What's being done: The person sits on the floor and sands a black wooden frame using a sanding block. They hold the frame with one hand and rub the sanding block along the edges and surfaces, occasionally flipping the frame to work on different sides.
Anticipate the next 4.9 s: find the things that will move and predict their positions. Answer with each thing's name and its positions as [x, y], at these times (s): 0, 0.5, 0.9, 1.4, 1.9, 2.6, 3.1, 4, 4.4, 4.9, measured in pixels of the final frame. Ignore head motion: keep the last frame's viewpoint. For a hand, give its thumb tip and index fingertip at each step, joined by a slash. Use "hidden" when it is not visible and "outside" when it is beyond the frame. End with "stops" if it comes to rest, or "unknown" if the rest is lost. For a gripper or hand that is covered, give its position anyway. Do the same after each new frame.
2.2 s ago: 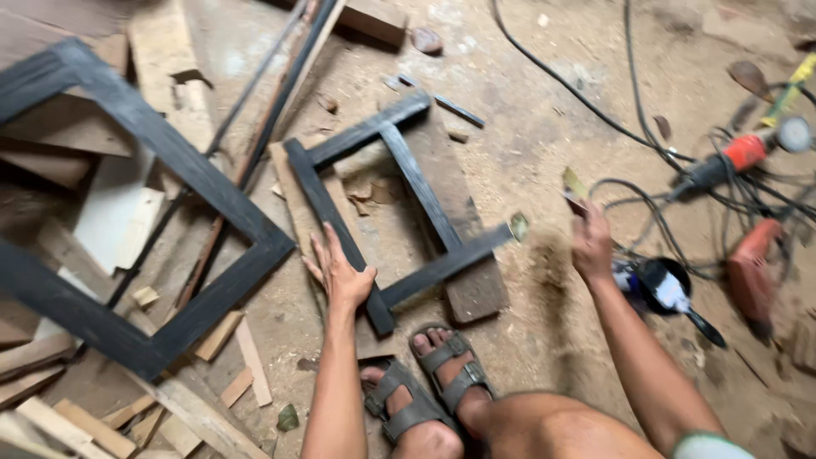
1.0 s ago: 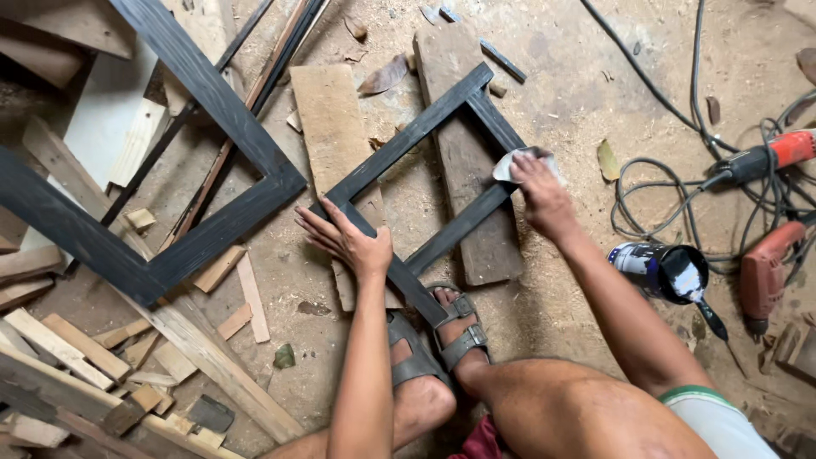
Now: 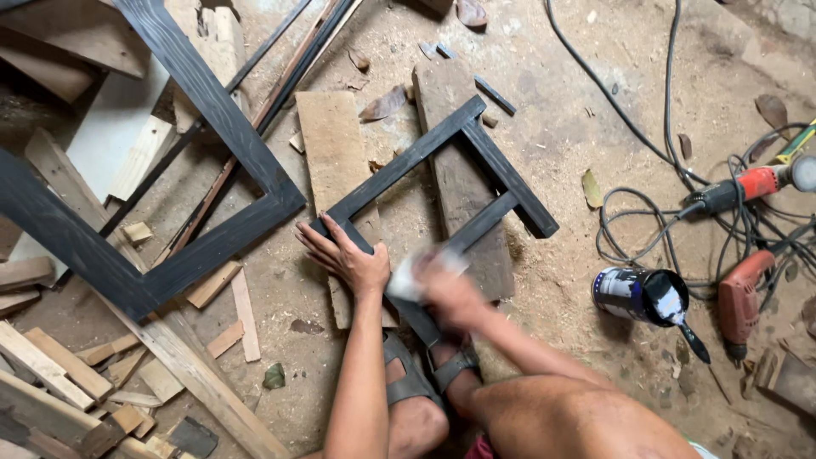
small black wooden frame: [433, 214] [433, 219] [430, 204] [433, 200] [440, 226] [442, 222] [422, 176] [420, 180] [425, 174] [427, 179]
piece of sandpaper: [423, 274] [411, 294] [566, 178] [578, 217] [388, 150] [371, 193] [438, 278] [433, 284] [473, 245] [463, 260]
left hand: [379, 258]/[320, 219] [381, 258]/[323, 219] [455, 257]/[426, 210] [420, 242]/[428, 237] [447, 306]/[432, 275] [465, 285]/[443, 281] [412, 215]/[403, 185] [440, 216]/[427, 214] stops
right hand: [422, 300]/[408, 286] [412, 329]/[392, 309] [563, 192]/[556, 185] [604, 227]/[591, 214] [379, 182]/[365, 155] [386, 214]/[361, 203] [440, 313]/[419, 296] [438, 316]/[416, 304] [475, 276]/[458, 262] [467, 294]/[443, 276]

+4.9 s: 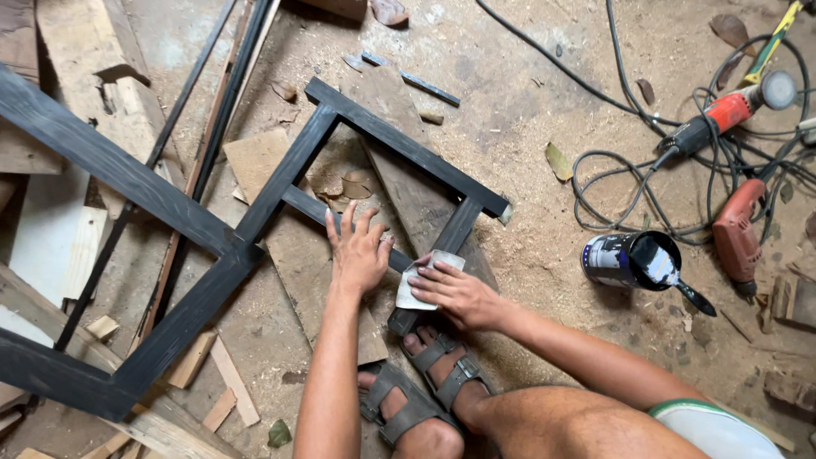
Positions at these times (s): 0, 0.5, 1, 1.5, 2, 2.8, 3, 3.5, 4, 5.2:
small black wooden frame: [376, 204] [378, 204] [376, 209] [372, 197] [413, 234] [410, 221] [408, 214] [407, 211] [411, 223] [416, 220]
piece of sandpaper: [428, 280] [437, 261] [469, 229] [574, 208] [502, 254] [454, 278] [380, 337] [389, 329] [554, 241] [541, 238]
left hand: [396, 245]/[388, 237] [398, 245]/[391, 237] [399, 248]/[391, 239] [450, 278]/[445, 245] [367, 293]/[368, 294] [342, 286]/[360, 262] [339, 291]/[356, 263] [342, 293]/[357, 268] [481, 316]/[476, 269] [416, 302]/[444, 262]
right hand: [439, 316]/[413, 301] [453, 294]/[425, 275] [471, 266]/[452, 240] [607, 217]/[590, 194] [519, 260]/[514, 249] [459, 311]/[438, 295] [399, 370]/[368, 366] [413, 356]/[378, 352] [580, 249]/[577, 235] [563, 244]/[549, 226]

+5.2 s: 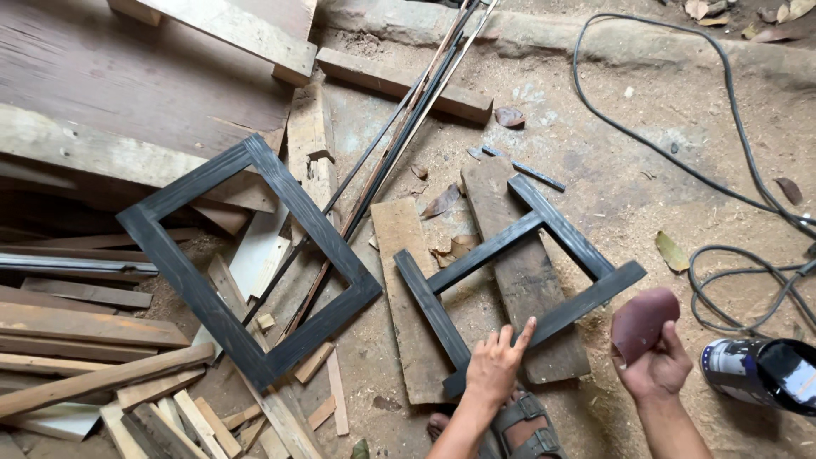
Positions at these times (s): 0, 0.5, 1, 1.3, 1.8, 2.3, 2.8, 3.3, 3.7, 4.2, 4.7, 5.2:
small black wooden frame: [513, 283] [512, 227] [431, 230] [451, 278] [457, 269] [456, 272] [463, 270] [458, 270] [457, 274] [454, 270] [454, 272] [458, 275]
piece of sandpaper: [644, 323] [660, 319] [662, 317] [637, 321] [525, 332] [491, 344] [482, 356] [480, 354] [540, 318] [531, 318] [543, 319] [518, 330]
left hand: [504, 360]/[535, 325] [470, 291]/[467, 255] [420, 315]/[405, 306] [423, 334]/[418, 329] [462, 338]/[418, 310] [436, 329]/[420, 301] [440, 339]/[427, 305] stops
right hand: [668, 332]/[655, 313] [685, 328]/[678, 325] [691, 326]/[680, 309] [654, 329]/[652, 315] [522, 363]/[507, 342] [503, 377]/[481, 354] [490, 386]/[473, 371] [487, 382]/[469, 364] [545, 343]/[529, 325] [532, 348]/[520, 329] [544, 354]/[519, 331] [518, 362]/[500, 342]

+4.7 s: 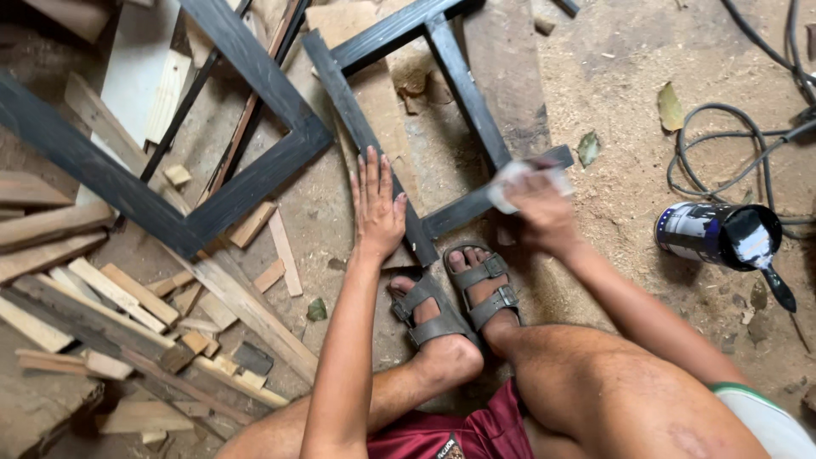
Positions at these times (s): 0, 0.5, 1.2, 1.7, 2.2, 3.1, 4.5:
small black wooden frame: [431, 121] [435, 125] [429, 122] [484, 159] [484, 140] [479, 149] [473, 148]
piece of sandpaper: [528, 184] [502, 196] [666, 204] [602, 209] [440, 213] [477, 183] [540, 159]
left hand: [408, 197]/[387, 157] [408, 200]/[388, 161] [477, 241]/[466, 190] [436, 238]/[452, 226] [414, 188]/[421, 176] [398, 210]/[415, 195] [397, 209]/[411, 196]
right hand: [520, 221]/[499, 196] [497, 230]/[478, 209] [704, 216]/[690, 194] [624, 213]/[611, 195] [434, 242]/[414, 224] [474, 216]/[454, 193] [522, 189]/[514, 161]

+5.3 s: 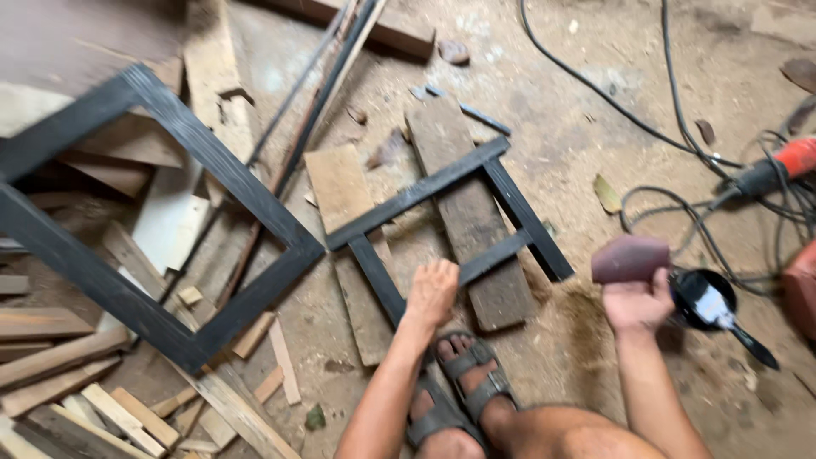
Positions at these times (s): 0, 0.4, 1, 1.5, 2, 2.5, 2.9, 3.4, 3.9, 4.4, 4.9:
small black wooden frame: [446, 236] [412, 252] [409, 234] [413, 235] [414, 231] [413, 222] [412, 223] [410, 222] [418, 224] [394, 243] [421, 207]
piece of sandpaper: [630, 259] [556, 263] [403, 331] [406, 344] [409, 336] [470, 284] [470, 284] [495, 259] [602, 245] [579, 249] [453, 289]
left hand: [443, 305]/[452, 282] [381, 249]/[385, 251] [390, 277]/[404, 259] [407, 255]/[416, 250] [407, 259]/[415, 249] [402, 275]/[414, 256] [399, 274]/[414, 256] [398, 285]/[411, 256] [462, 324]/[467, 285] [393, 357]/[407, 315] [387, 274]/[390, 266]
right hand: [662, 277]/[649, 254] [563, 276]/[562, 264] [407, 365]/[386, 354] [423, 373]/[392, 369] [423, 368]/[396, 357] [476, 330]/[456, 289] [476, 316]/[464, 292] [511, 289]/[490, 264] [631, 264]/[625, 247] [595, 262]/[587, 242] [469, 312]/[447, 295]

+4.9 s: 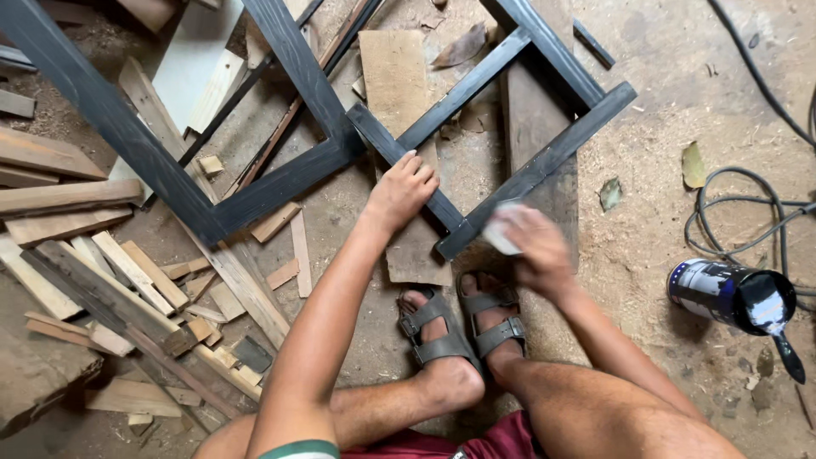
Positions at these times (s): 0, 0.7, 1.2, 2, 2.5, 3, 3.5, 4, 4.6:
piece of sandpaper: [507, 227] [511, 200] [492, 215] [504, 206] [499, 205] [469, 246] [455, 246] [492, 214] [638, 103]
left hand: [431, 193]/[437, 185] [439, 195]/[441, 189] [436, 198]/[442, 190] [418, 214]/[437, 200] [419, 210]/[438, 198] [414, 208]/[434, 194] [417, 204]/[435, 193] [410, 214]/[431, 196] [510, 247]/[494, 188]
right hand: [517, 255]/[501, 232] [516, 232]/[495, 211] [499, 235]/[470, 234] [502, 241]/[485, 224] [493, 236]/[475, 225] [473, 282]/[445, 267] [463, 275]/[433, 263] [505, 243]/[474, 223] [608, 124]/[603, 95]

